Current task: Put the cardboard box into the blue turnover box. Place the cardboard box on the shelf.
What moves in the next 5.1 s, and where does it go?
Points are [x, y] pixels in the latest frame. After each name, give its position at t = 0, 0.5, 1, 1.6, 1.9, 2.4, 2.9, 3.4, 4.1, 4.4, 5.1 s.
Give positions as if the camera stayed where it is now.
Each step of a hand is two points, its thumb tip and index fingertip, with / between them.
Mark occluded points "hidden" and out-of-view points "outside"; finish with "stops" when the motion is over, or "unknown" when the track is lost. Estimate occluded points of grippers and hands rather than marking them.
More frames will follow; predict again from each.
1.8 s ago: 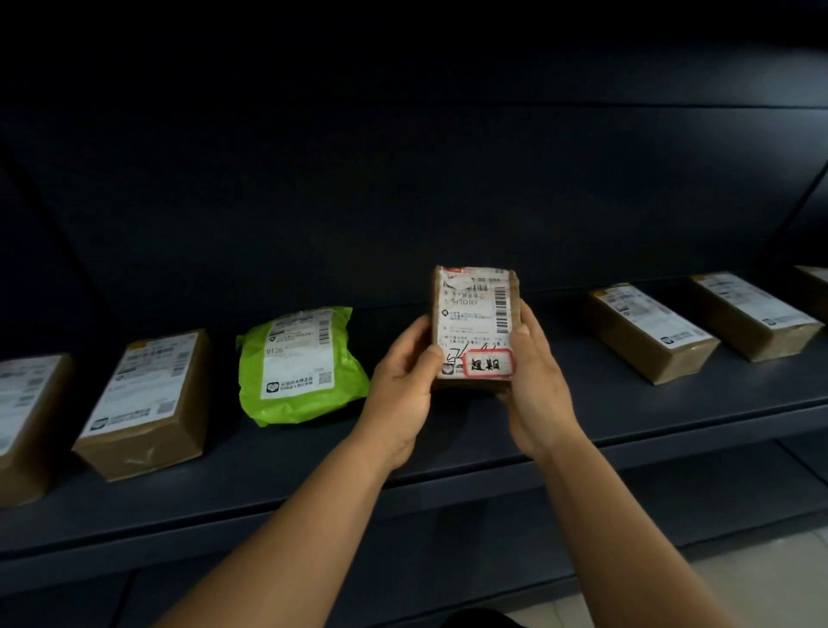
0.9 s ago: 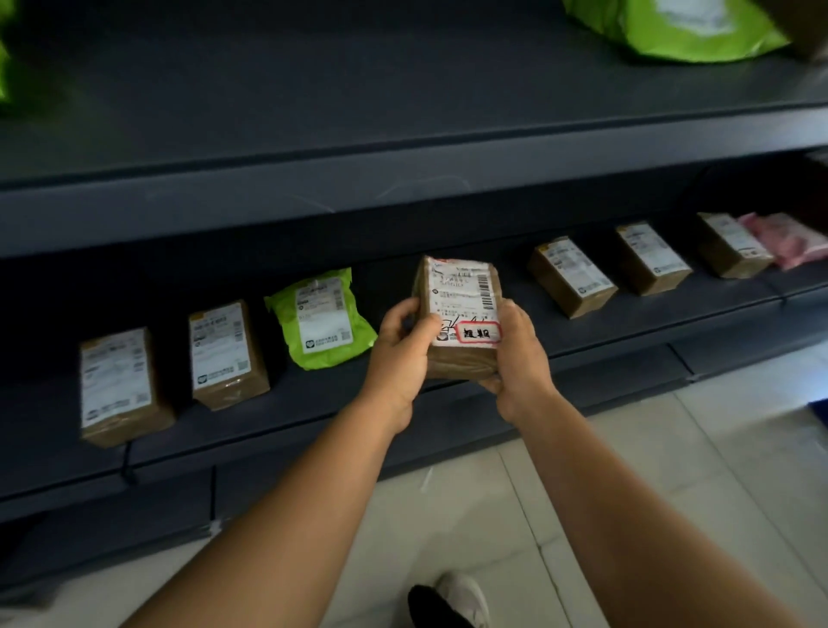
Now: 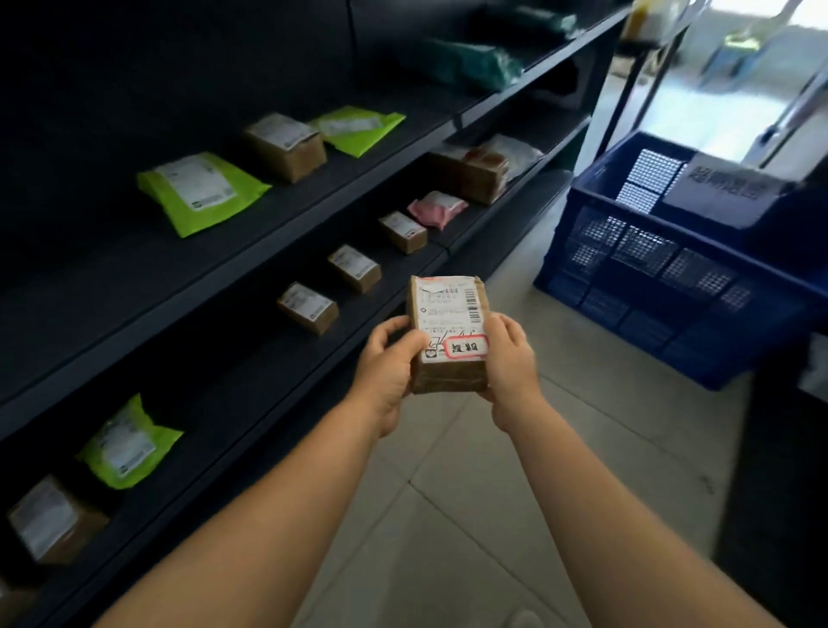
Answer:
small worn cardboard box with red-bordered sticker: [449, 331] [752, 246] [798, 136] [786, 100] [786, 120] [699, 218] [633, 276] [622, 285] [646, 245] [646, 245] hidden
left hand: [423, 336]/[413, 319] [712, 243]/[692, 238] [769, 138]/[756, 142] [769, 97]/[756, 100] [771, 117]/[762, 119] [696, 180]/[689, 185] [638, 228]/[639, 227] [626, 234]/[627, 233] [661, 194]/[661, 194] [672, 149]/[672, 151] [608, 86]/[615, 86]
right hand: [484, 316]/[472, 316] [785, 242]/[775, 242] outside/[811, 152] [807, 106]/[784, 123] [797, 122]/[778, 138] [712, 213]/[711, 228] [641, 271]/[640, 282] [630, 281]/[632, 289] [677, 215]/[670, 215] [701, 161]/[691, 165] [639, 78]/[631, 88]

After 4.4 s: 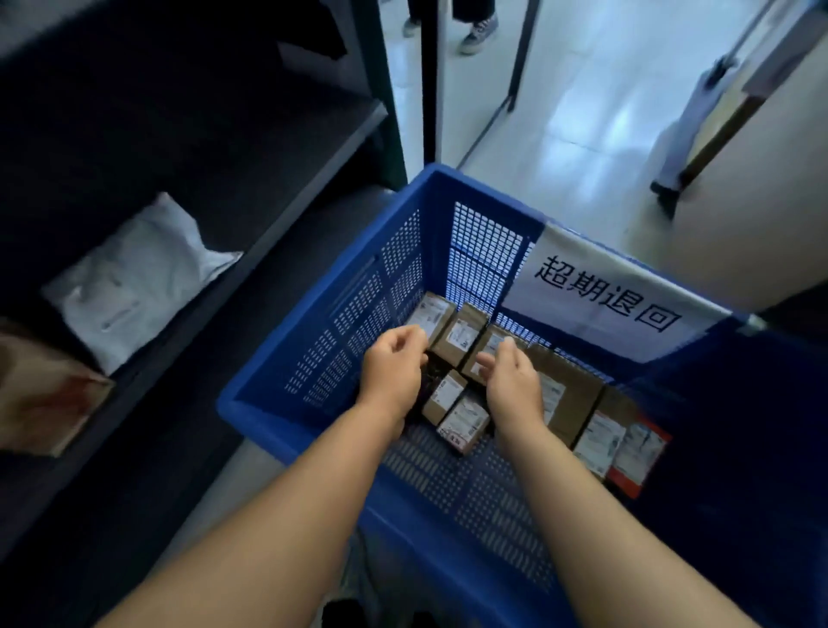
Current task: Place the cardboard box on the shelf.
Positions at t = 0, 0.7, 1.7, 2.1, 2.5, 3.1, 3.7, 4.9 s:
left hand: [422, 329]/[426, 328] outside unknown
right hand: [507, 339]/[485, 350] outside unknown

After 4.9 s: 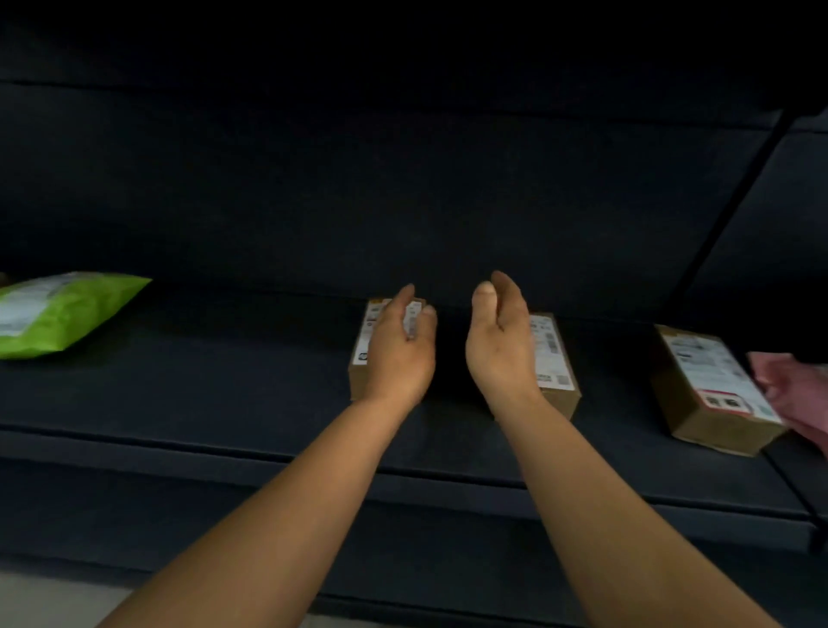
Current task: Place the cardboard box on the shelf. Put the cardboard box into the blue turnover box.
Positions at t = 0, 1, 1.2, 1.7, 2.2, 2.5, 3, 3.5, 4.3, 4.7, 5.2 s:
small cardboard box with white label: [550, 363] [523, 355] [525, 351] [516, 354] [513, 368] stops
small cardboard box with red-bordered sticker and yellow corner: [715, 390] [715, 390] [715, 390] [715, 390] [715, 390] [715, 390] [691, 385] [692, 383] [719, 362] [735, 370] outside
left hand: [423, 305]/[407, 281] [492, 369]/[485, 337] [489, 372]/[487, 335] [486, 366]/[476, 334] [512, 335]/[490, 306] [627, 335]/[599, 302] [686, 357]/[647, 337] [686, 387]/[663, 364] [705, 361]/[687, 339] [728, 366]/[701, 341] outside
right hand: [484, 283]/[496, 269] [551, 363]/[560, 344] [552, 368]/[560, 342] [547, 363]/[551, 342] [580, 330]/[586, 321] [668, 310]/[673, 294] [768, 360]/[782, 354] [753, 397]/[736, 385] [790, 374]/[774, 359] [827, 394]/[802, 368] unknown

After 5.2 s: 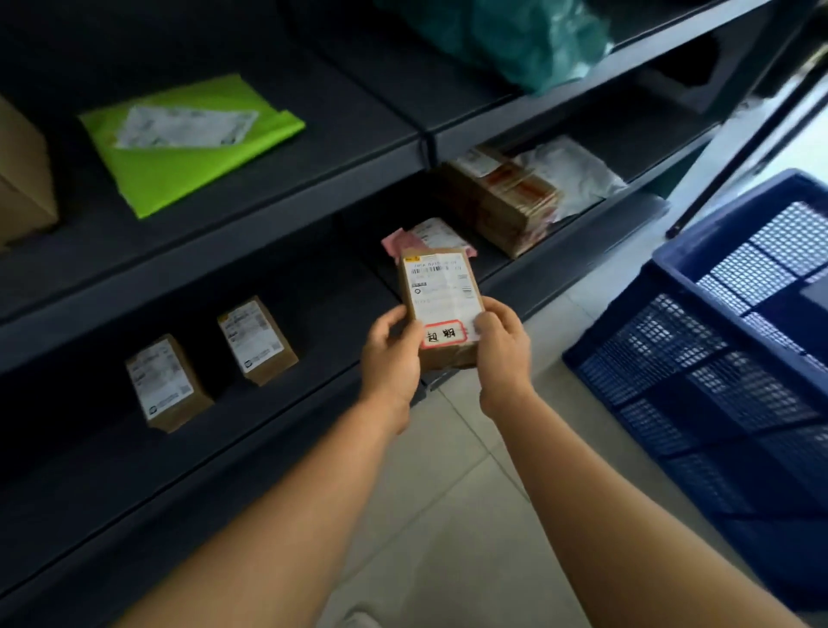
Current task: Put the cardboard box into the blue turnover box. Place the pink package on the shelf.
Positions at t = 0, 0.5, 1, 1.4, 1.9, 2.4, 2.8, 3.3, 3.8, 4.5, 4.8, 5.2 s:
small cardboard box with red-bordered sticker and yellow corner: [442, 306] [776, 285] outside outside outside [749, 429] [702, 439] [690, 434] [690, 434] [690, 434] hidden hidden
left hand: [422, 318]/[412, 302] [819, 305]/[779, 276] outside outside outside [799, 342]/[788, 337] [754, 365]/[747, 363] [766, 354]/[759, 352] outside outside outside [698, 226]/[728, 210]
right hand: [479, 318]/[470, 301] outside outside outside outside [790, 426]/[795, 431] [732, 437]/[738, 440] [752, 419]/[747, 422] outside outside outside [763, 173]/[738, 204]

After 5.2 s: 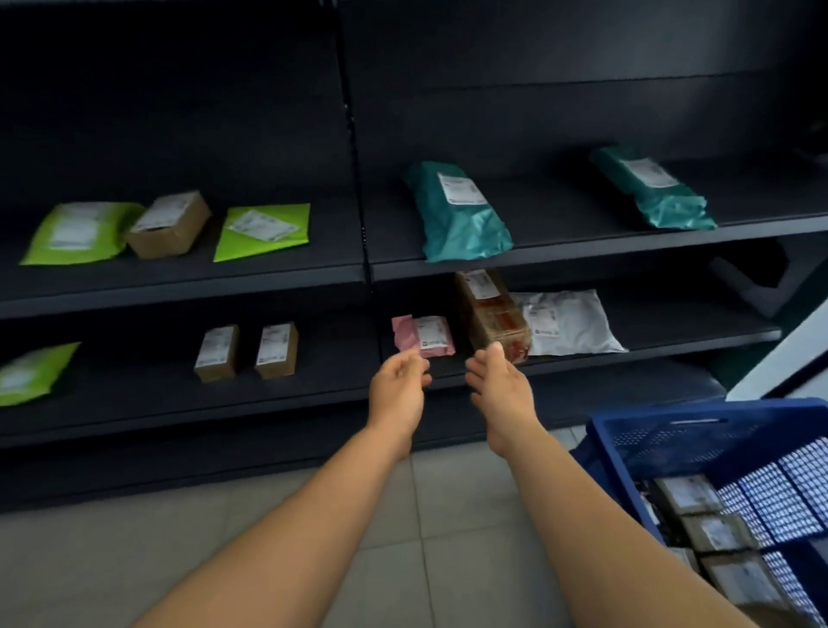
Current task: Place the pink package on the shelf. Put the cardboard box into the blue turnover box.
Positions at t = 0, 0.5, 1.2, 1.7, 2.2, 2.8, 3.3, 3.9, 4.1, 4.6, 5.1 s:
left hand: [422, 359]/[428, 354] [410, 320]/[414, 313] [408, 328]/[402, 326] [409, 332]/[393, 326] [409, 339]/[397, 323] [406, 336]/[398, 322] [406, 327]/[401, 316] [472, 309]/[457, 302] [483, 313]/[467, 306] [486, 320]/[483, 309] [485, 321]/[485, 302]
right hand: [488, 347]/[469, 360] [464, 313]/[453, 324] [446, 329]/[453, 327] [445, 331]/[453, 325] [440, 333]/[448, 318] [438, 330]/[446, 316] [437, 321]/[448, 311] [485, 288]/[502, 272] [506, 302]/[521, 289] [514, 314]/[511, 314] [518, 321]/[514, 313]

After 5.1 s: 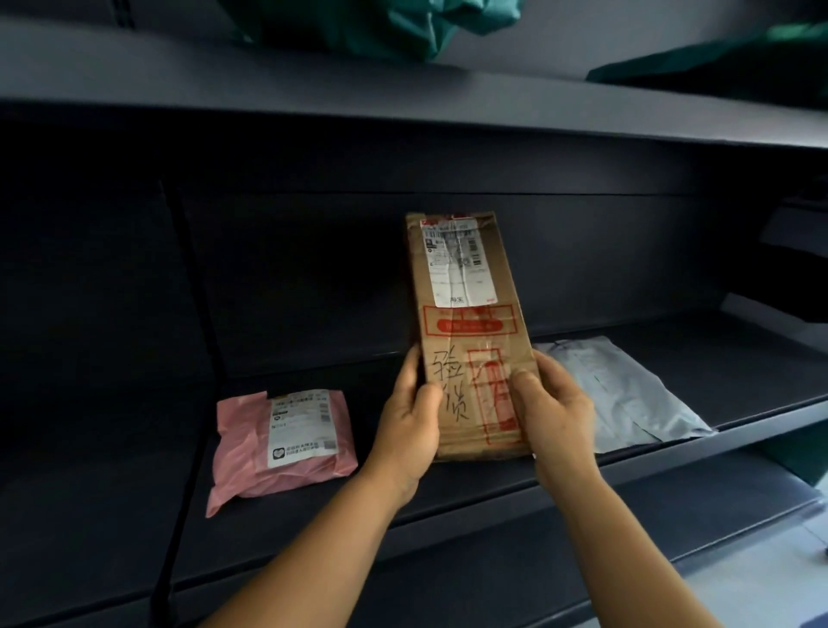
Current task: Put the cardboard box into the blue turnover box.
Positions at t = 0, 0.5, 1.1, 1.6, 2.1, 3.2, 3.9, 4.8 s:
long cardboard box with red tape: [471, 337] [489, 336] [699, 331] outside outside hidden hidden hidden
left hand: [437, 378]/[434, 337] [453, 374]/[455, 334] [681, 325]/[667, 299] outside outside unknown
right hand: [515, 371]/[504, 352] [532, 377]/[520, 358] [760, 401]/[740, 376] outside unknown

